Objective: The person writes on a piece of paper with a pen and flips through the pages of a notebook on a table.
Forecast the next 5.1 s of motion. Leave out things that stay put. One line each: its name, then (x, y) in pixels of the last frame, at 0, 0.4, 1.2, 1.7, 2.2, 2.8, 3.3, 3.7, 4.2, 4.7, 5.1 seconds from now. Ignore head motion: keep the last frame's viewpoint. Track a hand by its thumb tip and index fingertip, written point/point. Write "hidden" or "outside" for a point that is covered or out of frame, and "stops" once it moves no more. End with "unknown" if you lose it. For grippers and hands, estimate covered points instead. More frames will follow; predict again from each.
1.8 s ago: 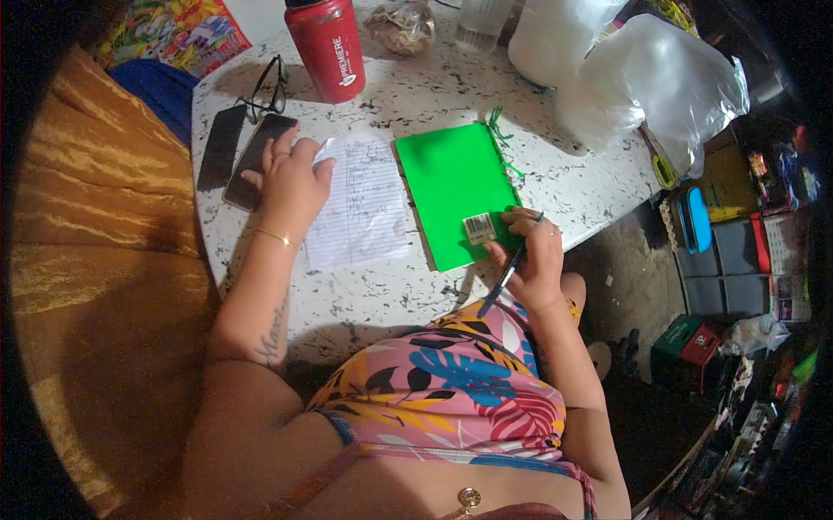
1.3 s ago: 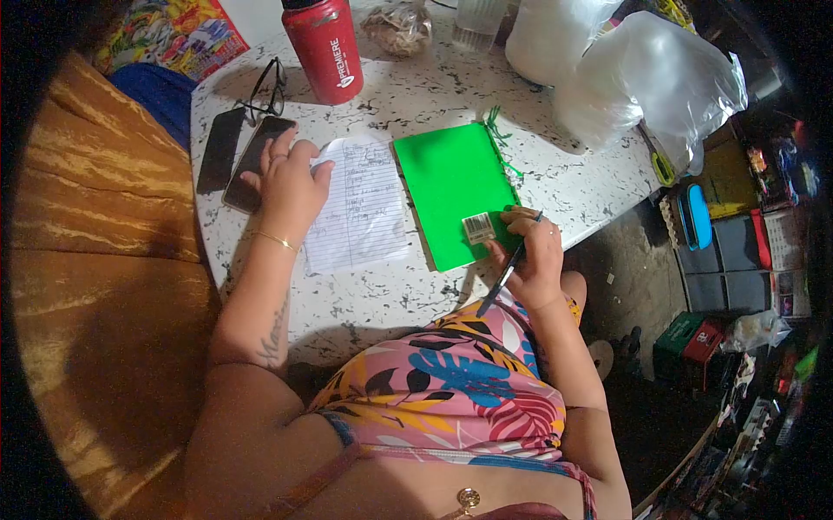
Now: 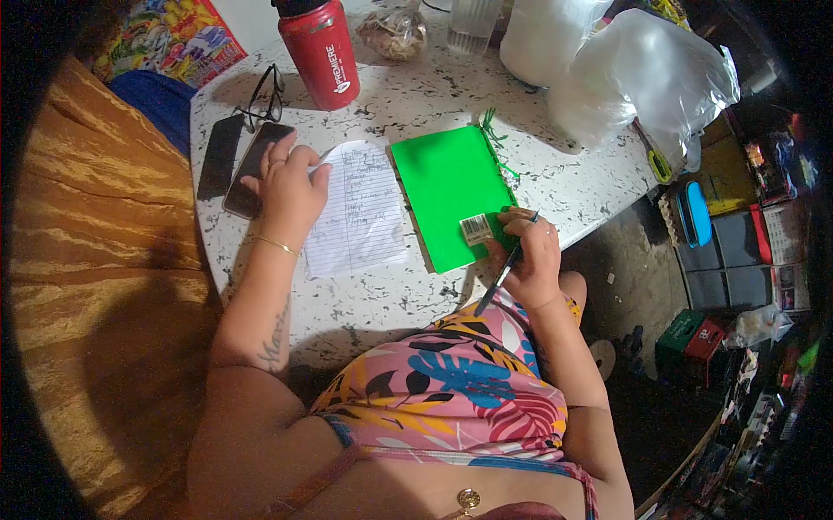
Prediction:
lined sheet of paper with handwriting: (354, 208) (355, 208) (393, 171) (429, 185) (447, 193) stops
dark ballpoint pen: (506, 265) (506, 266) (524, 266) (531, 271) (560, 272) (533, 230) (518, 241) (587, 242) (521, 234) (509, 235) (507, 230)
left hand: (322, 170)/(313, 166) (316, 166)/(310, 160) (341, 121)/(338, 122) (391, 127)/(387, 116) (401, 142)/(409, 134) (415, 157)/(414, 143) stops
right hand: (496, 244)/(510, 232) (496, 242)/(511, 231) (509, 239)/(528, 218) (520, 227)/(530, 215) (552, 221)/(552, 211) (493, 205)/(502, 201) (480, 226)/(485, 221) (572, 211)/(579, 200) (484, 217)/(490, 212) (471, 222)/(476, 224) (471, 217)/(476, 219)

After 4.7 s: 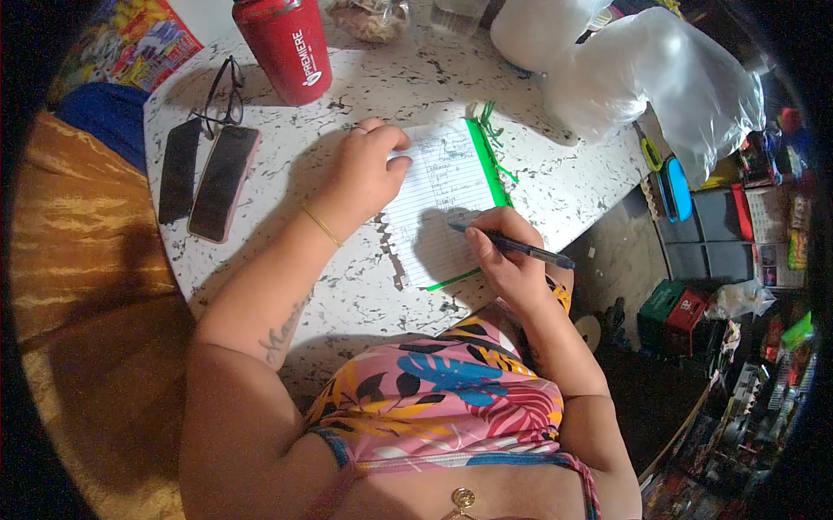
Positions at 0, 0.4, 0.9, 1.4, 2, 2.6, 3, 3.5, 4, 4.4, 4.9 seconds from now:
dark ballpoint pen: (513, 246) (511, 241) (515, 241) (519, 241) (545, 239) (533, 235) (534, 237) (563, 234) (511, 238) (512, 242) (519, 241)
right hand: (471, 233)/(476, 234) (471, 227)/(476, 228) (475, 228)/(479, 229) (481, 227)/(484, 230) (507, 220)/(512, 219) (496, 223)/(501, 227) (498, 222)/(503, 226) (535, 210)/(536, 207) (472, 227)/(474, 225) (473, 227)/(477, 227) (483, 226)/(487, 226)

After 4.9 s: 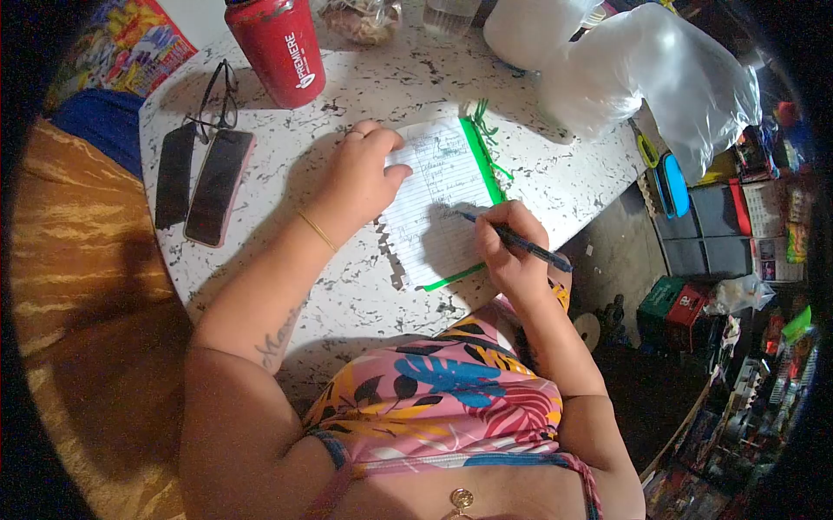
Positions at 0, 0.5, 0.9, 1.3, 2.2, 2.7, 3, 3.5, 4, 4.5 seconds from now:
dark ballpoint pen: (515, 240) (526, 237) (529, 235) (547, 237) (514, 242) (517, 241) (518, 240) (521, 238) stops
right hand: (479, 226)/(482, 226) (491, 223)/(496, 222) (496, 222)/(499, 223) (517, 217)/(518, 202) (472, 234)/(477, 234) (474, 232)/(478, 234) (477, 232)/(479, 232) (479, 229)/(483, 232) (484, 232)/(489, 234) (484, 233)/(488, 230)

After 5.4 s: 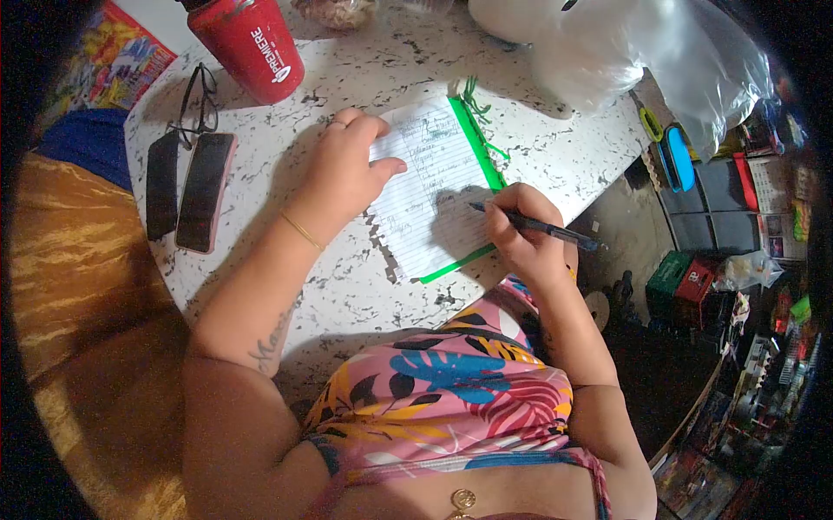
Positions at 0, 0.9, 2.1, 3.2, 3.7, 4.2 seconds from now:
right hand: (489, 215)/(492, 210) (495, 208)/(498, 210) (475, 233)/(480, 229) (479, 230)/(480, 227) (480, 228)/(483, 225) (486, 229)/(487, 227)

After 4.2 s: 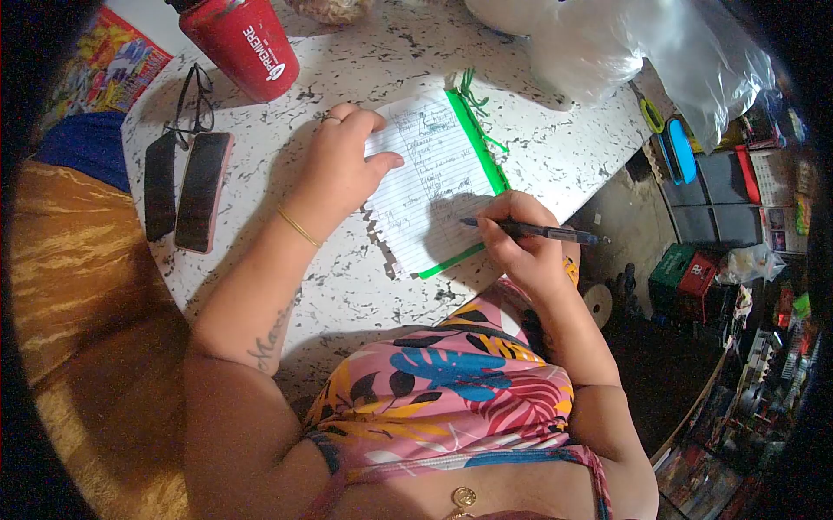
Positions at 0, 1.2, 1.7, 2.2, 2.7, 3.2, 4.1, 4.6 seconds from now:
dark ballpoint pen: (528, 230) (535, 226) (534, 228) (531, 230) (535, 226) (541, 222) (550, 221) (566, 214)
right hand: (486, 223)/(487, 221) (487, 219)/(490, 215) (487, 220)/(490, 217) (487, 223)/(489, 218) (490, 220)/(492, 216) (498, 211)/(497, 210) (511, 207)/(508, 202) (536, 201)/(533, 188)

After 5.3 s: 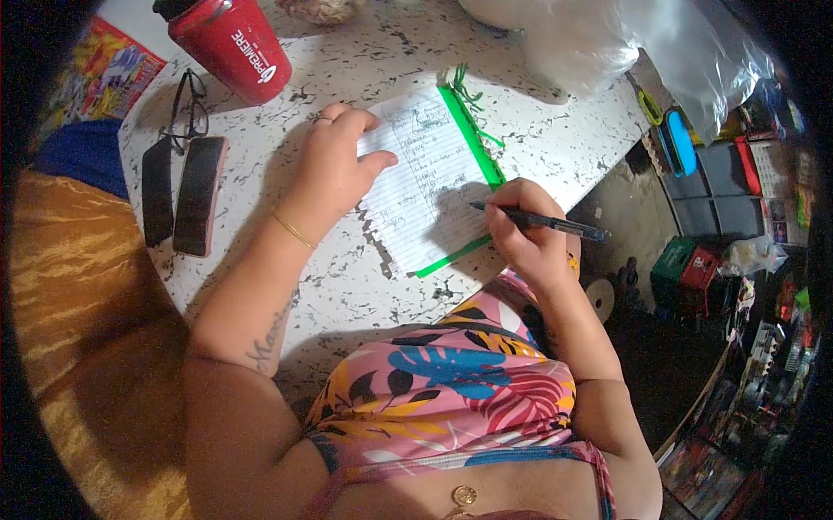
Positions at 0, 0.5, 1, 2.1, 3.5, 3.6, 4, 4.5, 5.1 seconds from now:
dark ballpoint pen: (539, 220) (541, 219) (543, 218) (546, 219) (624, 460) (692, 450) hidden hidden hidden
right hand: (492, 215)/(492, 209) (496, 213)/(497, 207) (499, 211)/(500, 205) (505, 210)/(504, 204) (551, 442)/(575, 391) (612, 487)/(590, 453) outside outside outside/(581, 514)

